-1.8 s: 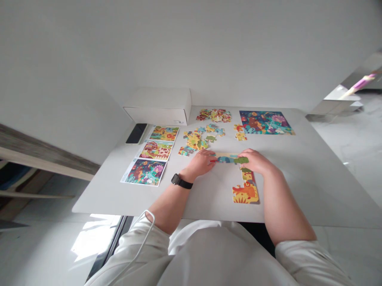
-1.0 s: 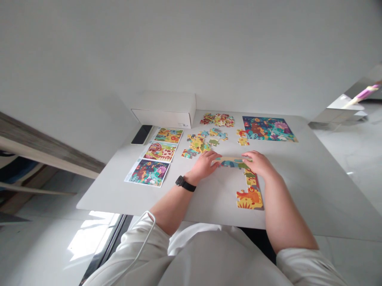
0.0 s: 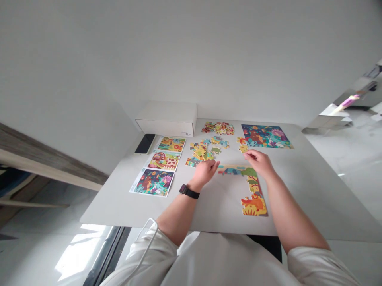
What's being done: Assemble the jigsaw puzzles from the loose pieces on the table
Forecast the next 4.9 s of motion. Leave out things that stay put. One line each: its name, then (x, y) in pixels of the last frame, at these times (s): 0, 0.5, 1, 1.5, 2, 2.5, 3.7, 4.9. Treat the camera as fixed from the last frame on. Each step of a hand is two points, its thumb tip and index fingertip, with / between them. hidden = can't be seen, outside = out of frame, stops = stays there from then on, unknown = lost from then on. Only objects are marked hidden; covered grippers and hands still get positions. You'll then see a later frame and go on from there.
left hand: (218, 162)/(213, 171) (195, 159)/(192, 150) (196, 159)/(198, 155) (201, 159)/(203, 155) (202, 160)/(201, 155) (200, 159)/(203, 155) (203, 160)/(202, 152) (215, 164)/(214, 159)
right hand: (245, 155)/(243, 156) (236, 160)/(234, 161) (210, 162)/(207, 155) (224, 155)/(222, 152) (212, 150)/(210, 142) (218, 149)/(216, 145) (219, 151)/(217, 146) (220, 161)/(218, 158)

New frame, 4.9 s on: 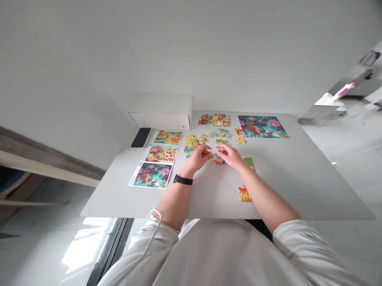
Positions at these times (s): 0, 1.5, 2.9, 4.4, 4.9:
L-shaped assembled puzzle section: (245, 191) (245, 191) (245, 191) (257, 178) (252, 190)
green and red edge puzzle piece: (210, 156) (209, 160) (210, 161) (217, 160) (214, 160)
left hand: (212, 155)/(211, 150) (209, 163)/(212, 160) (212, 162)/(215, 161) (214, 164)/(220, 159) (194, 150)/(195, 143)
right hand: (217, 153)/(215, 149) (223, 151)/(221, 152) (222, 153)/(220, 154) (254, 168)/(249, 162) (241, 161)/(237, 157)

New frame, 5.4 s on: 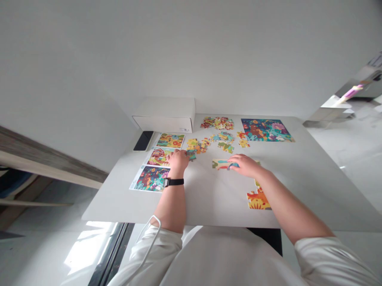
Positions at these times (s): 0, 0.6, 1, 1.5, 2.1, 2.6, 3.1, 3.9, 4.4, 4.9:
green tree corner puzzle piece: (223, 145) (223, 145) (223, 145) (223, 145) (223, 145) (223, 145) (223, 145) (223, 145) (221, 145) (218, 152)
teal and orange corner puzzle piece: (191, 155) (192, 154) (194, 157) (196, 153) (197, 153) (201, 159) (201, 159) (202, 159) (198, 155) (195, 150)
green and yellow puzzle piece: (229, 149) (229, 149) (229, 149) (229, 149) (229, 149) (229, 149) (232, 147) hidden hidden (237, 148)
left hand: (188, 157)/(186, 153) (191, 159)/(187, 155) (189, 155)/(189, 154) (189, 151)/(190, 151) (191, 153)/(192, 151) (197, 156)/(198, 154) (197, 155)/(198, 152) (198, 155)/(200, 152) (198, 158)/(200, 154) (213, 155)/(211, 151)
right hand: (230, 167)/(226, 163) (225, 169)/(220, 166) (226, 169)/(221, 165) (226, 169)/(221, 166) (226, 169)/(221, 167) (233, 156)/(231, 153) (232, 152)/(236, 148) (228, 147)/(227, 147) (227, 147)/(225, 146) (222, 156)/(223, 155)

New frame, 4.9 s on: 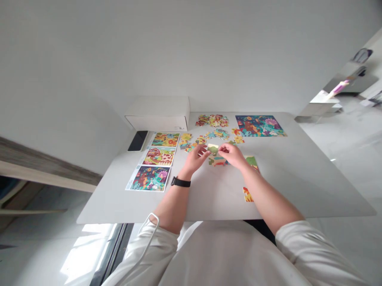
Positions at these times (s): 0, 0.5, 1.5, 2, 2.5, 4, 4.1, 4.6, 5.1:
L-shaped assembled puzzle section: (252, 165) (252, 165) (252, 165) (252, 165) (252, 165) (252, 165) (252, 165) (258, 175) (260, 175)
green tree corner puzzle piece: (213, 149) (213, 154) (215, 154) (213, 156) (203, 160) stops
left hand: (209, 152)/(206, 148) (212, 154)/(208, 153) (213, 159)/(212, 150) (215, 161)/(216, 155) (205, 163)/(207, 159) (206, 164)/(210, 162) stops
right hand: (218, 152)/(219, 151) (217, 153)/(218, 155) (220, 152)/(221, 155) (218, 153)/(218, 156) (219, 153)/(218, 153) (220, 152)/(219, 152) (224, 147)/(223, 147) (249, 159)/(246, 155) (252, 170)/(248, 163)

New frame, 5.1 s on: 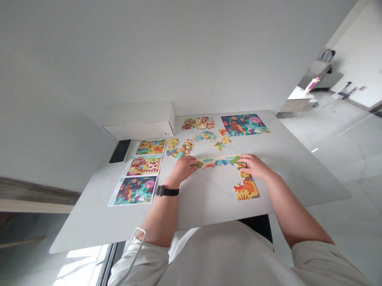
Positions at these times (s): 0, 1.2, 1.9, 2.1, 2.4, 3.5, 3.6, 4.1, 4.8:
L-shaped assembled puzzle section: (245, 174) (233, 176) stops
teal and orange corner puzzle piece: (180, 153) (180, 153) (180, 153) (180, 153) (180, 153) (179, 154) (179, 154) (170, 144) (170, 144)
green and yellow puzzle piece: (220, 146) (220, 146) (220, 146) hidden hidden (217, 143) (217, 144) (212, 142) (219, 144)
left hand: (196, 167)/(199, 165) (171, 156)/(168, 151) (174, 159)/(177, 152) (176, 158)/(180, 152) (176, 156)/(175, 151) (174, 156)/(175, 153) (175, 156)/(175, 153) (170, 148)/(166, 149) (175, 148)/(169, 151)
right hand: (241, 169)/(236, 163) (235, 158)/(231, 155) (213, 159)/(210, 156) (209, 155)/(206, 152) (208, 144)/(206, 138) (216, 145)/(213, 143) (215, 145)/(213, 143) (212, 144)/(208, 141) (210, 152)/(205, 150)

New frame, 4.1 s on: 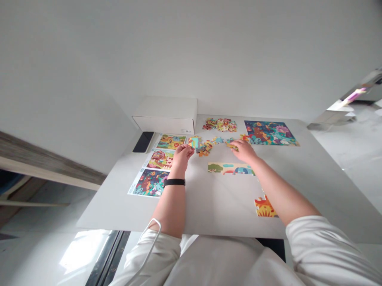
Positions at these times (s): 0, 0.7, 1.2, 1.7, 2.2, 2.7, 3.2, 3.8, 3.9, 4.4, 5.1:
teal and orange corner puzzle piece: (194, 143) (194, 143) (218, 154) (234, 171) (216, 195) (215, 200) stops
green and yellow puzzle piece: (233, 147) (240, 150) stops
left hand: (192, 147)/(187, 147) (197, 148)/(190, 149) (217, 159)/(210, 159) (228, 182)/(225, 169) (214, 201)/(216, 194) (213, 206)/(215, 198) (212, 204)/(214, 198) (201, 162)/(201, 156) (203, 160)/(202, 154) (201, 161)/(200, 151) (200, 161)/(199, 153)
right hand: (232, 149)/(228, 145) (230, 157)/(225, 154) (228, 166)/(226, 157) (234, 173)/(235, 171) (236, 185)/(231, 179) (275, 194)/(270, 190) (272, 199)/(266, 196) (264, 181)/(259, 178) (261, 180)/(255, 177) (246, 171)/(240, 169) (218, 163)/(214, 160)

